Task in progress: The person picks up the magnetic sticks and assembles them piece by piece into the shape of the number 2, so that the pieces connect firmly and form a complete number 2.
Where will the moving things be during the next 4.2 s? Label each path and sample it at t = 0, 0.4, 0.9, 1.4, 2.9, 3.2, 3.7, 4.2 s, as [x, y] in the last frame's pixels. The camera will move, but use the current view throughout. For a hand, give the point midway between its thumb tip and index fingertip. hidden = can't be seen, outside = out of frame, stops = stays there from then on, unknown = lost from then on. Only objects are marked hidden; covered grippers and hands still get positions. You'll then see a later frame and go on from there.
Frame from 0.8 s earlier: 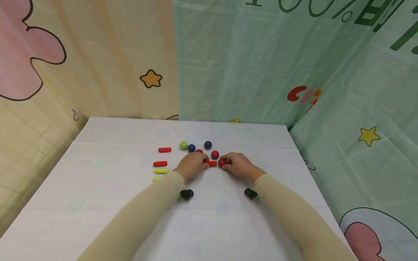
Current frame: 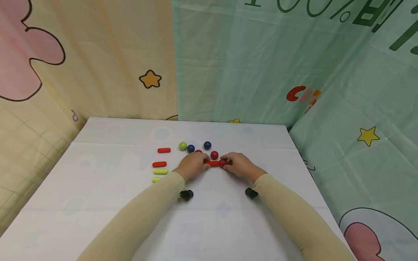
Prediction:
red magnetic stick: [214, 164] [221, 162] [227, 160] [229, 158] [227, 159] [225, 159] [220, 159] [217, 160]
red magnetic ball: [223, 163] [231, 161] [237, 160] [238, 158] [237, 159] [235, 159] [230, 159] [226, 160]
red magnetic ball: [214, 155] [214, 155] [214, 155] [215, 155] [207, 161] stops
left hand: [208, 165] [201, 161] [203, 156] [215, 157] [208, 162] stops
right hand: [221, 164] [229, 162] [235, 160] [237, 159] [235, 159] [233, 160] [228, 160] [223, 161]

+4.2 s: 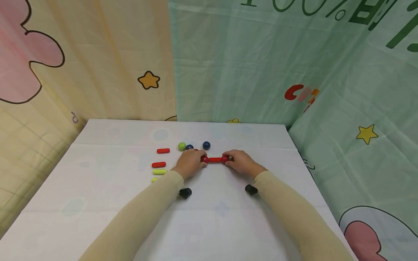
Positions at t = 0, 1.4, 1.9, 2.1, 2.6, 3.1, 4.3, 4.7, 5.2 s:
red magnetic stick: [159, 165] [159, 165] [159, 165] [160, 165] [160, 165] [161, 164] [174, 162] [189, 163] [207, 164]
left hand: [205, 161] [205, 160] [190, 155] [175, 157] [155, 164] [157, 166] [172, 165] [186, 166] [204, 168]

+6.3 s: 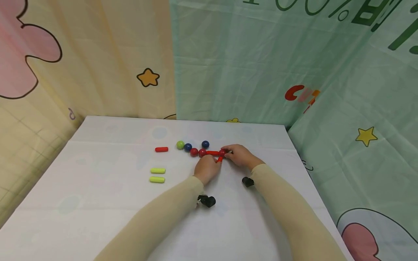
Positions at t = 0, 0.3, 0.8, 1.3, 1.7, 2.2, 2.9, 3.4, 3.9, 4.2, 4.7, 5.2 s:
left hand: [217, 165] [218, 166] [220, 168] [222, 169] [222, 169] [222, 168] [221, 167] [202, 153] [193, 153] stops

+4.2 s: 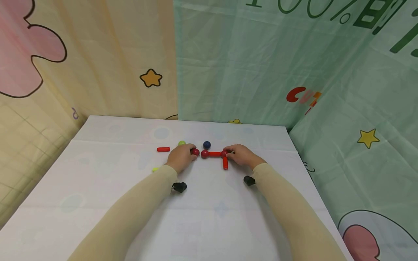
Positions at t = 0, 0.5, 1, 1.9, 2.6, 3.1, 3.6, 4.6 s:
red magnetic ball: [196, 152] [196, 152] [195, 155] [204, 167] [219, 173] [223, 171] [224, 169] [226, 169]
left hand: [194, 154] [195, 154] [195, 156] [202, 169] [218, 175] [221, 173] stops

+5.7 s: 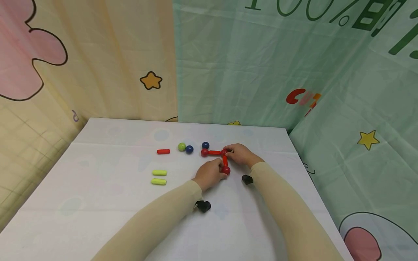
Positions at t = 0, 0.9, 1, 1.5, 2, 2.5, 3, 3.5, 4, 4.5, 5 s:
red magnetic stick: [163, 152] [164, 151] [164, 151] [164, 151] [164, 151] [164, 151] [164, 151] [165, 153] [167, 154] [174, 158] [183, 162]
left hand: [224, 174] [175, 149] [170, 148] [161, 153] [160, 153] [160, 153] [160, 153] [161, 154] [163, 156] [170, 159] [180, 164]

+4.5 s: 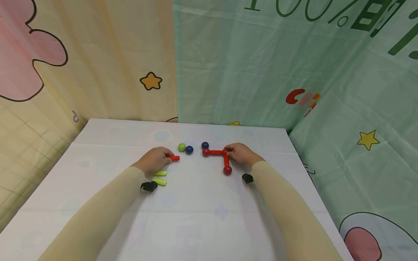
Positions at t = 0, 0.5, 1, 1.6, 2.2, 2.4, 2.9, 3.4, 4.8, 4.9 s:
red magnetic stick: [174, 158] [183, 162] [194, 166] [205, 168] [215, 171] stops
left hand: [170, 160] [180, 164] [191, 168] [202, 170] [213, 172] stops
right hand: [225, 152] [225, 152] [225, 152] [224, 152] [224, 152] [224, 152] [224, 153] [224, 153] [224, 170] [224, 170]

